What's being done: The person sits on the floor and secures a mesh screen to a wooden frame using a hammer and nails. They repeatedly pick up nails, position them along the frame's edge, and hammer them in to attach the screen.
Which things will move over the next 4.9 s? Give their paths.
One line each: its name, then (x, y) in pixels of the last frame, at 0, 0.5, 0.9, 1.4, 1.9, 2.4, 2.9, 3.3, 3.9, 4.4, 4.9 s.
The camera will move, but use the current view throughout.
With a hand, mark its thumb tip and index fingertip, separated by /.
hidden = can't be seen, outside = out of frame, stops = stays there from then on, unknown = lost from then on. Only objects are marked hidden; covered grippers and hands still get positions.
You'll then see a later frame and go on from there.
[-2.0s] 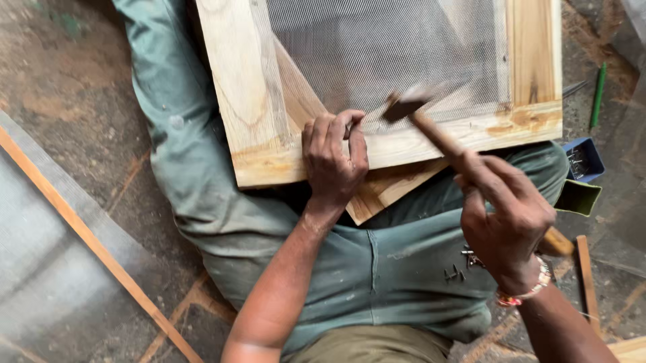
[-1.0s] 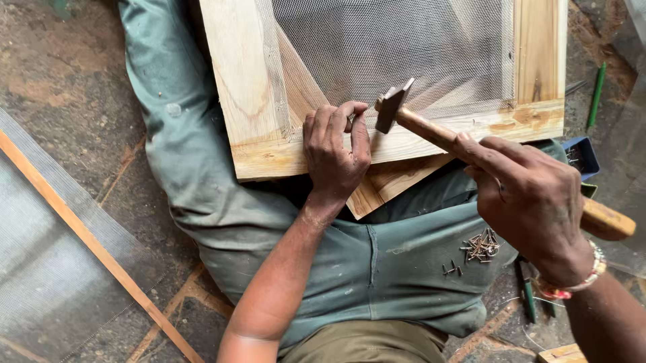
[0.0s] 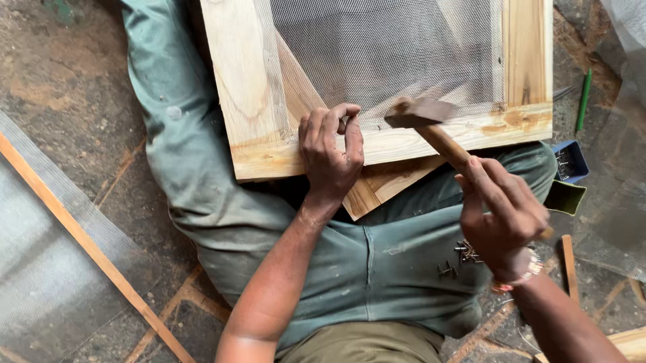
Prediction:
hammer with wooden handle: (459, 161) (402, 239) (401, 275) (424, 286) (424, 286) (424, 286) (409, 256) (397, 257) (538, 168) (528, 75) (542, 56)
wooden frame with mesh screen: (382, 45) (382, 45) (365, 75) (342, 72) (369, 20) stops
small metal nail: hidden hidden hidden (455, 269) (449, 263) (438, 231) (396, 110) (393, 112) (397, 103) stops
left hand: (352, 117)/(354, 109) (308, 182)/(298, 175) (267, 157)/(257, 159) (219, 132)/(228, 132) (375, 216)/(379, 215) (431, 231)/(431, 226) (395, 111)/(390, 108) (391, 114)/(386, 111) (395, 104)/(386, 104) stops
right hand: (464, 168)/(469, 158) (409, 270)/(414, 236) (408, 296)/(415, 270) (456, 280)/(459, 274) (449, 268)/(455, 259) (435, 237)/(457, 228) (382, 255)/(388, 230) (375, 270)/(386, 232) (486, 172)/(476, 142) (453, 91)/(440, 63) (461, 79)/(442, 57)

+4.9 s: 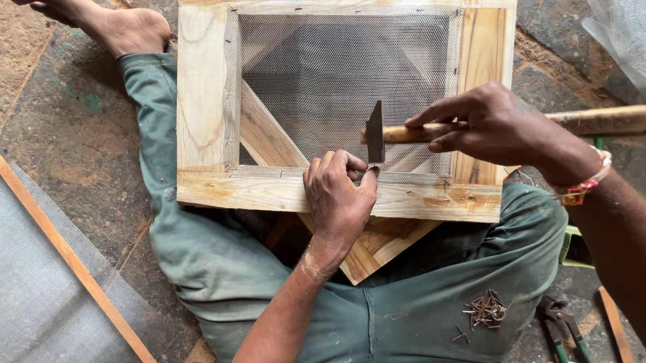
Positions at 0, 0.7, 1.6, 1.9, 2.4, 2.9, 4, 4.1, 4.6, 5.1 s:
hammer with wooden handle: (485, 128) (495, 174) (459, 206) (454, 206) (455, 206) (464, 214) (463, 191) (452, 193) (436, 212) (440, 224)
left hand: (372, 171)/(362, 171) (375, 172)/(369, 170) (373, 172)/(367, 170) (367, 175)/(367, 169) (327, 156)/(326, 147) stops
right hand: (430, 144)/(411, 126) (458, 171)/(452, 142) (444, 190)/(434, 169) (440, 188)/(436, 171) (438, 180)/(434, 164) (434, 182)/(418, 165) (434, 162)/(416, 154) (432, 158)/(415, 146) (439, 183)/(423, 167) (441, 192)/(429, 181)

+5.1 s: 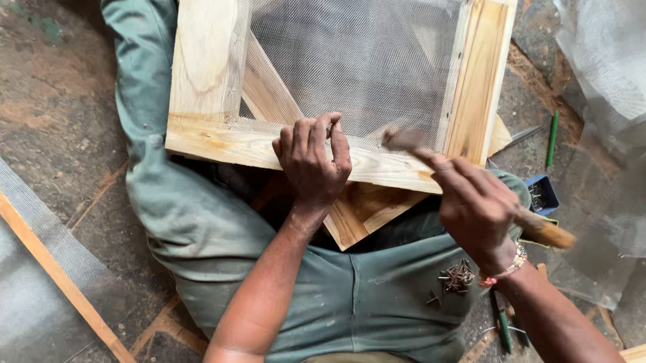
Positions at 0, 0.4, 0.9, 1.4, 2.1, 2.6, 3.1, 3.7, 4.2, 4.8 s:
hammer with wooden handle: (469, 187) (425, 245) (401, 309) (401, 309) (401, 309) (401, 309) (404, 294) (395, 303) stops
wooden frame with mesh screen: (343, 61) (343, 61) (345, 69) (329, 61) (335, 71) (342, 85) (356, 108) stops
small metal nail: hidden hidden hidden hidden hidden hidden hidden (468, 283) (453, 278) (438, 274)
left hand: (337, 124)/(337, 115) (334, 123)/(336, 114) (270, 178)/(209, 165) (233, 139)/(179, 125) (267, 152)/(224, 125) (263, 150)/(229, 115) (318, 173)/(312, 156) (421, 308)/(425, 298) (417, 302)/(423, 294) (383, 276)/(386, 272)
right hand: (444, 170)/(436, 157) (409, 241)/(410, 211) (442, 217)/(487, 178) (389, 252)/(409, 215) (462, 115)/(513, 33) (458, 151)/(517, 94) (450, 329)/(451, 329) (471, 290)/(477, 280) (462, 283)/(473, 279) (441, 274)/(444, 272)

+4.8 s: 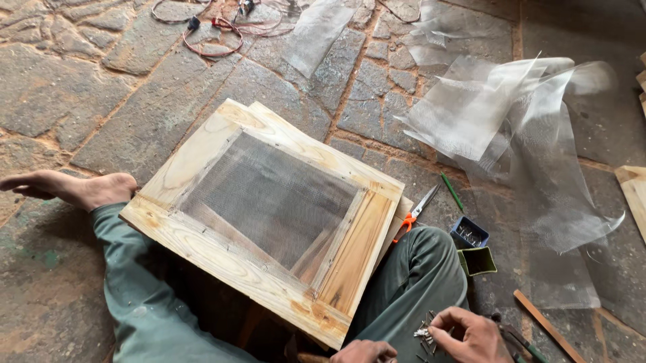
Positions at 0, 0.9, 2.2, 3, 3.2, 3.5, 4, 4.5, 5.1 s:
hammer with wooden handle: outside outside outside (389, 318) (376, 287) (366, 285) (367, 277) (372, 289) (364, 291)
small metal nail: (429, 327) (427, 329) (303, 277) (301, 275) (302, 277) stops
left hand: (390, 355)/(390, 350) (375, 324)/(383, 317) (299, 276)/(299, 274) (298, 281)/(298, 274) (301, 283)/(299, 277) (300, 286)/(296, 286) (300, 286)/(296, 287) (300, 287)/(298, 279) (300, 284)/(299, 281)
right hand: (430, 325)/(433, 322) (443, 338)/(440, 329) outside (408, 346)/(403, 325) (391, 308)/(386, 295) (383, 301)/(371, 279) (385, 289)/(371, 274) (393, 310)/(379, 284) (383, 317)/(374, 285)

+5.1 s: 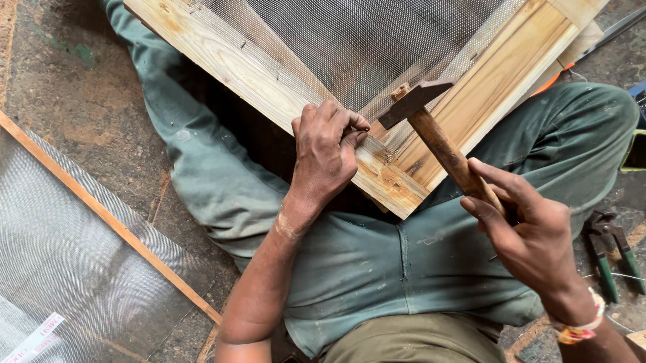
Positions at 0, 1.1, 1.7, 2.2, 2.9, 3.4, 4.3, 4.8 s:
hammer with wooden handle: (459, 169) (437, 178) (468, 163) (466, 164) (478, 164) (477, 157) (465, 164) (468, 177)
small metal nail: (366, 130) (366, 127) (387, 107) stops
left hand: (364, 131)/(363, 127) (356, 129)/(363, 123) (398, 118)/(384, 88) (354, 132)/(363, 115) (354, 130)/(360, 114) (356, 132)/(360, 113) (359, 138)/(359, 115) (363, 137)/(359, 114)
right hand: (470, 206)/(478, 162) (453, 210)/(461, 182) (469, 201)/(491, 169) (472, 195)/(487, 159) (484, 190)/(494, 172) (488, 191)/(511, 156) (501, 177)/(487, 154) (495, 181)/(497, 171)

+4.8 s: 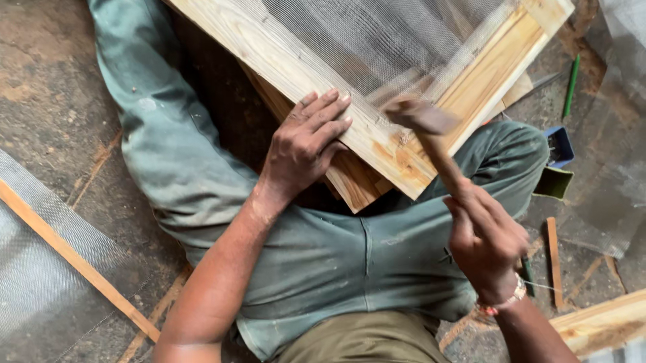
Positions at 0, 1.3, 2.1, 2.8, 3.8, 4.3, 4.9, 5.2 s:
hammer with wooden handle: (452, 182) (435, 254) (411, 305) stops
wooden frame with mesh screen: (363, 28) (363, 28) outside outside outside outside outside (333, 6)
left hand: (345, 146)/(348, 123) (347, 145)/(343, 121) (327, 106)/(273, 69) (275, 46)/(227, 17) (277, 61)/(266, 45) (270, 64)/(252, 40) (271, 64)/(249, 42) (252, 64)/(237, 50)
right hand: (456, 191)/(463, 182) (431, 283)/(434, 254) (548, 11)/outside (480, 84)/(509, 86) (465, 103)/(510, 53) (458, 107)/(506, 72) (466, 96)/(515, 48) (533, 158)/(544, 143)

